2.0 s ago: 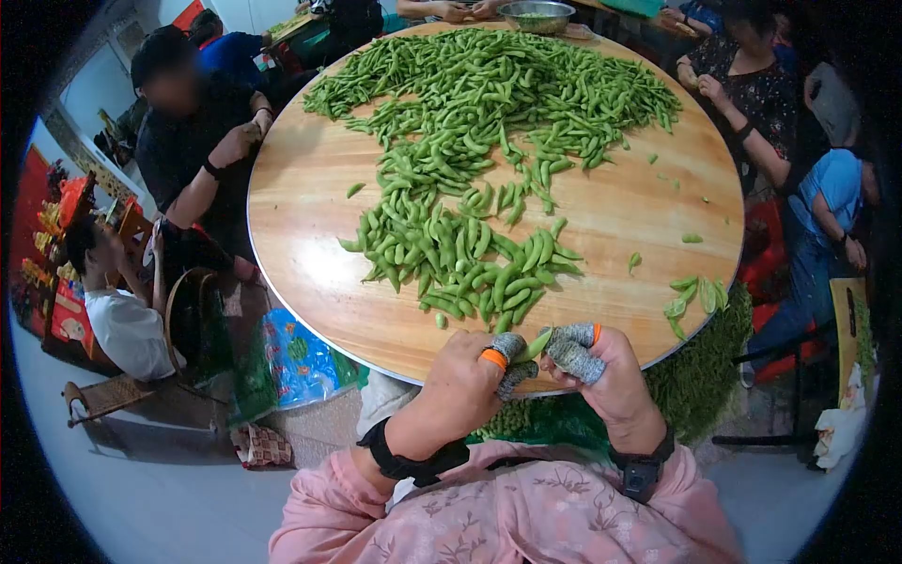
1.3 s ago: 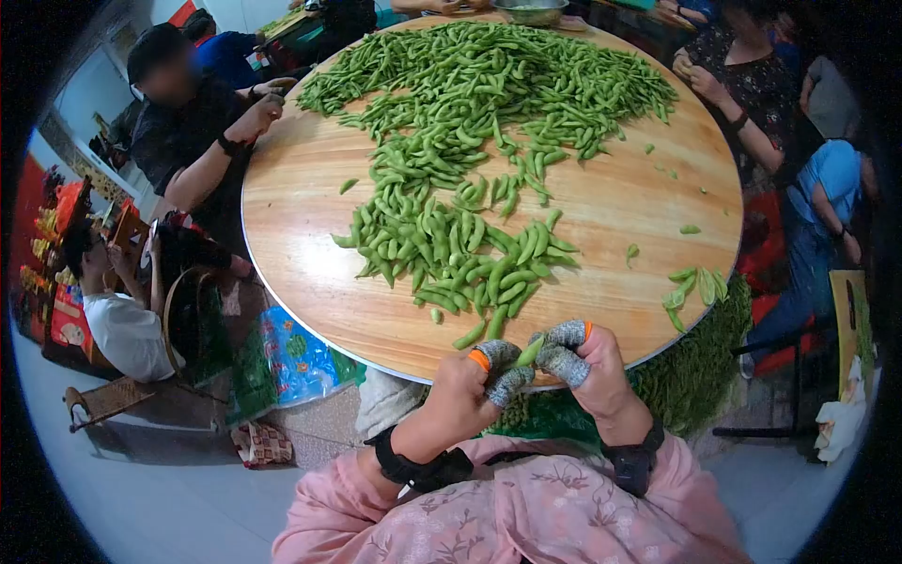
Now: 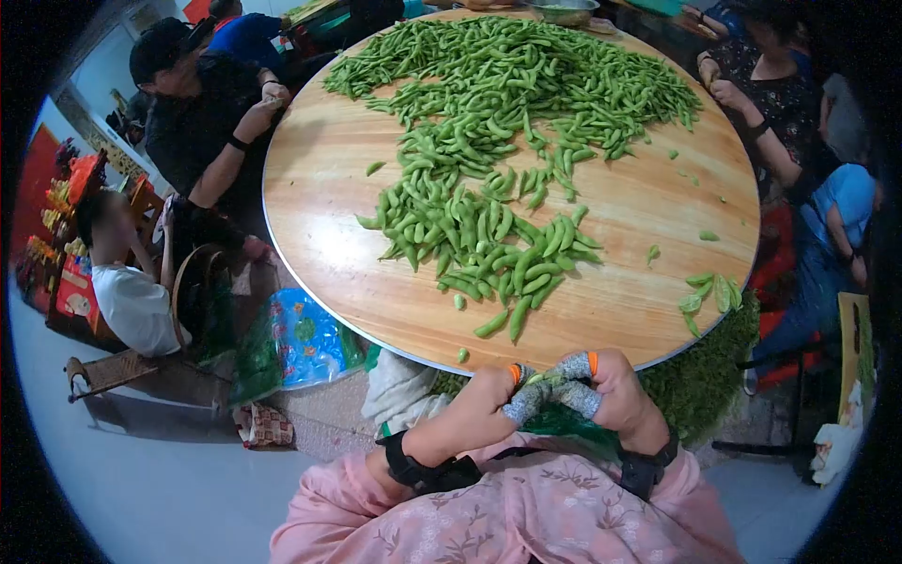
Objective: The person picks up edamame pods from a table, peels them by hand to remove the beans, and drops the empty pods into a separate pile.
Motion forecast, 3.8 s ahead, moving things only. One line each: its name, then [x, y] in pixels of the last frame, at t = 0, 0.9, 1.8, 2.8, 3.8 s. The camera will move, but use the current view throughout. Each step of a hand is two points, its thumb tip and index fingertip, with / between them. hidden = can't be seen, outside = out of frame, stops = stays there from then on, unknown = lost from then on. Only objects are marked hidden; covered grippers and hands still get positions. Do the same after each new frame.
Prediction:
green edamame pod: [490, 324] [493, 324] [561, 356] [546, 358] [690, 333]
left hand: [534, 396]/[535, 395] [468, 342]/[471, 325] [530, 374]/[535, 367] [534, 356]/[533, 365] [451, 318]/[447, 292]
right hand: [555, 396]/[547, 390] [698, 360]/[706, 333] [584, 360]/[568, 354] [558, 364]/[550, 356] [703, 337]/[705, 324]

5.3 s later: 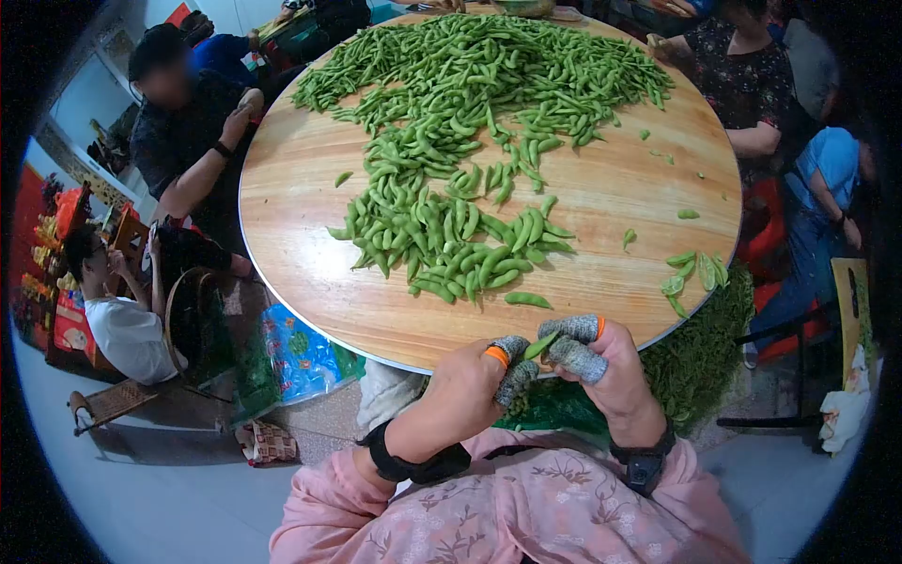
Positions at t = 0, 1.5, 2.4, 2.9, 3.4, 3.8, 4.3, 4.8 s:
green edamame pod: [540, 345] [527, 359] hidden hidden hidden hidden hidden hidden
green edamame pod: [527, 299] [527, 299] [530, 288] [539, 354] [534, 362] [533, 346] [521, 351] [512, 342]
left hand: [517, 377]/[524, 352] [518, 369]/[513, 373] [506, 306]/[502, 303] [525, 373]/[526, 374] [519, 377]/[511, 383] [514, 379]/[507, 352] [505, 357]/[508, 364] [495, 364]/[500, 350]
right hand: [556, 350]/[545, 337] [538, 363]/[527, 355] [703, 340]/[704, 329] [567, 352]/[549, 348] [549, 357]/[538, 361] [549, 348]/[541, 342] [535, 353]/[524, 343] [524, 348]/[513, 343]

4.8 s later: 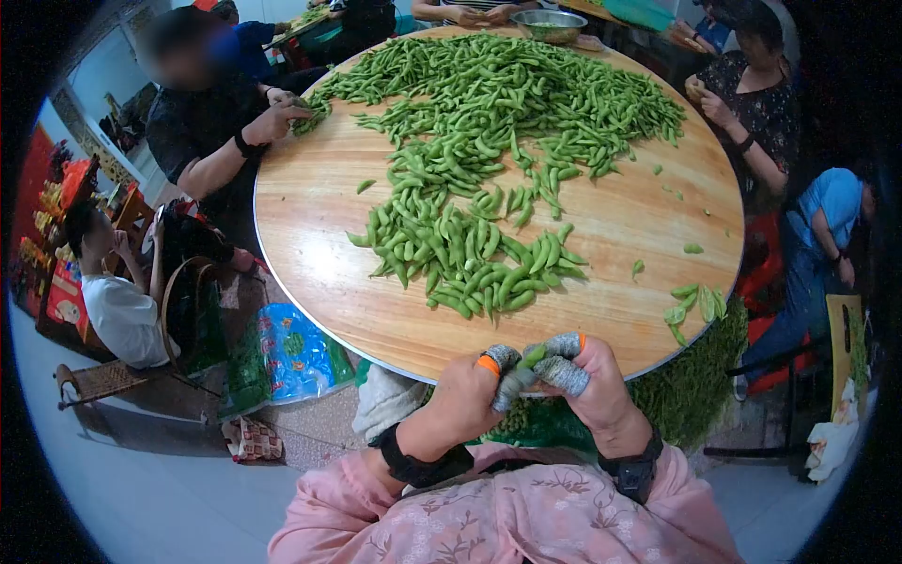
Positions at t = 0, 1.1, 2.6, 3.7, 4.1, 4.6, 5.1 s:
green edamame pod: [531, 358] [526, 351] [524, 359] [605, 348] hidden hidden hidden
green edamame pod: [520, 300] [520, 300] [520, 300] [520, 300] [537, 324] [559, 356] [552, 358]
left hand: [511, 379]/[517, 366] [514, 376]/[512, 367] [520, 370]/[521, 357] [535, 378]/[538, 362] [522, 311]/[518, 311] [555, 360]/[566, 342] [538, 354]/[550, 378]
right hand: [544, 365]/[533, 359] [529, 369]/[522, 361] [538, 375]/[536, 368] [610, 353]/[611, 337] [694, 354]/[696, 345] [546, 369]/[536, 335] [566, 353]/[560, 322]

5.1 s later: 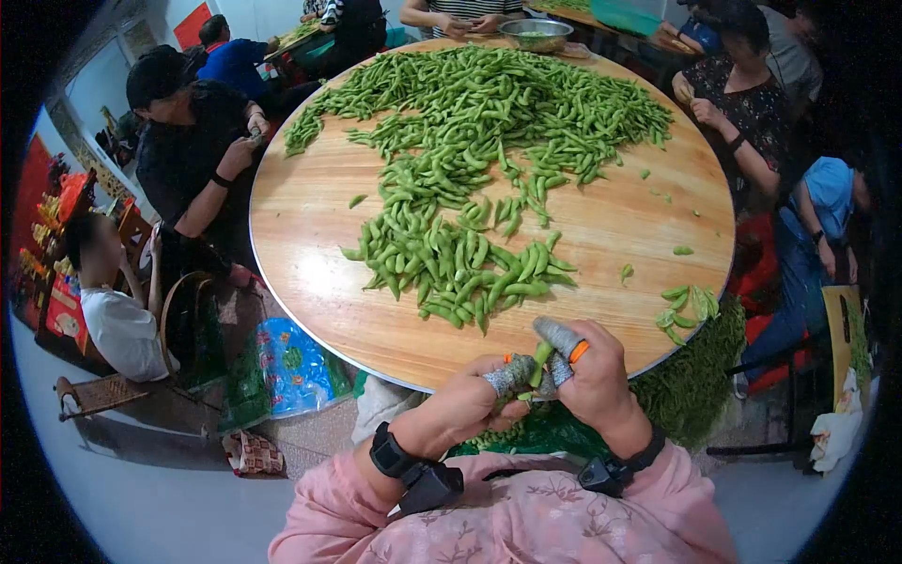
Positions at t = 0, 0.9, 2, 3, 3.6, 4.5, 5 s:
green edamame pod: [540, 362] [517, 351] [522, 364] [527, 373] [520, 371] [524, 370] hidden
left hand: [525, 359]/[539, 382] [514, 384]/[516, 378] [496, 394]/[493, 378] [507, 405]/[510, 386] [494, 361]/[501, 378] [512, 379]/[518, 378] [488, 291]/[488, 286]
right hand: [553, 358]/[546, 328] [555, 364]/[542, 349] [548, 373]/[539, 370] [551, 369]/[540, 362] [534, 387]/[523, 367] [544, 372]/[534, 362] [680, 349]/[683, 328]

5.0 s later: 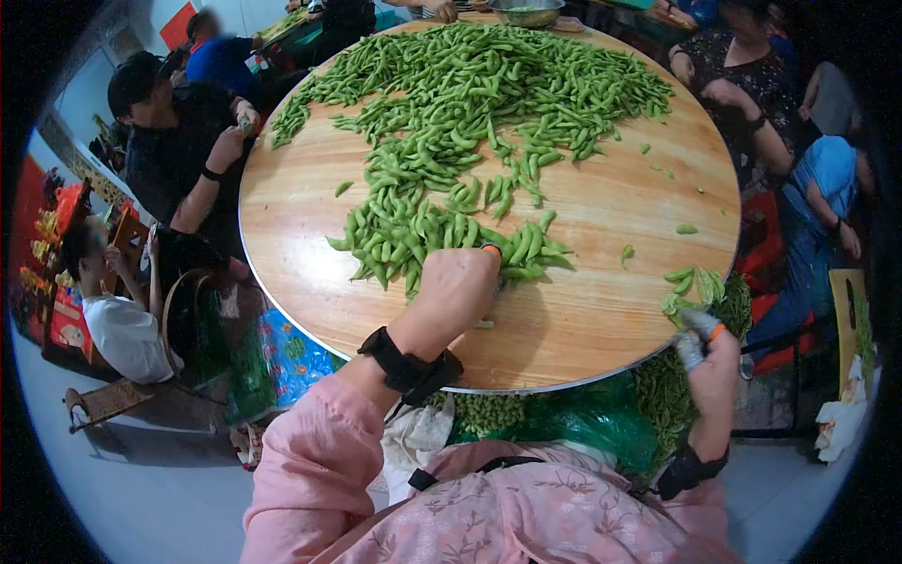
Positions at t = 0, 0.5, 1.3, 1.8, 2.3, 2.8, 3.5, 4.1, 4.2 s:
green edamame pod: hidden [519, 346] [531, 345] [526, 348] [527, 347] [514, 363] [513, 388] hidden hidden
left hand: [477, 279]/[477, 273] [514, 348]/[514, 328] [501, 386]/[501, 370] [505, 380]/[501, 370] [515, 362]/[510, 369] [499, 385]/[503, 375] [501, 392]/[514, 380] [499, 369]/[498, 344] [507, 339]/[502, 318]
right hand: [684, 338]/[687, 315] [522, 359]/[506, 329] [547, 363]/[537, 365] [535, 362]/[529, 362] [533, 366]/[528, 361] [528, 374]/[525, 371] [537, 394]/[527, 387] [719, 347]/[721, 333] [722, 346]/[724, 332]

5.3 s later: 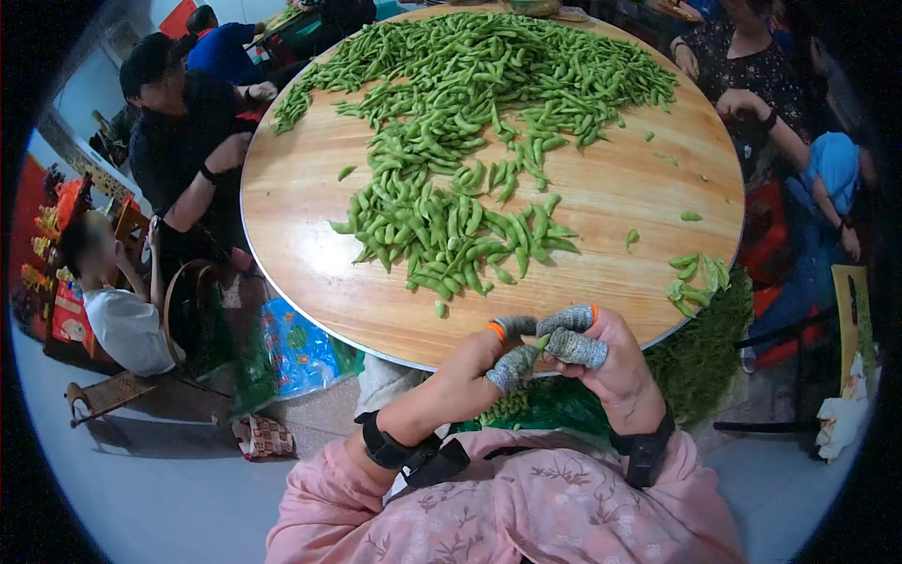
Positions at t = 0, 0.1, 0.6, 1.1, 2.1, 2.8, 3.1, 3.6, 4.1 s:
green edamame pod: [540, 344] [537, 347] [536, 348] [534, 352] [538, 337] [534, 334] [517, 341] [497, 309] [492, 335]
left hand: [533, 356]/[537, 334] [530, 369]/[541, 351] [500, 376]/[505, 356] [512, 371]/[513, 355] [500, 387]/[510, 354] [509, 366]/[510, 349] [506, 344]/[507, 353] [482, 333]/[487, 329] [486, 342]/[494, 347]
right hand: [559, 340]/[541, 330] [554, 342]/[541, 333] [560, 347]/[543, 345] [551, 350]/[540, 348] [554, 346]/[547, 349] [540, 347]/[535, 346] [527, 348]/[525, 343] [506, 326]/[506, 321] [503, 357]/[498, 349]

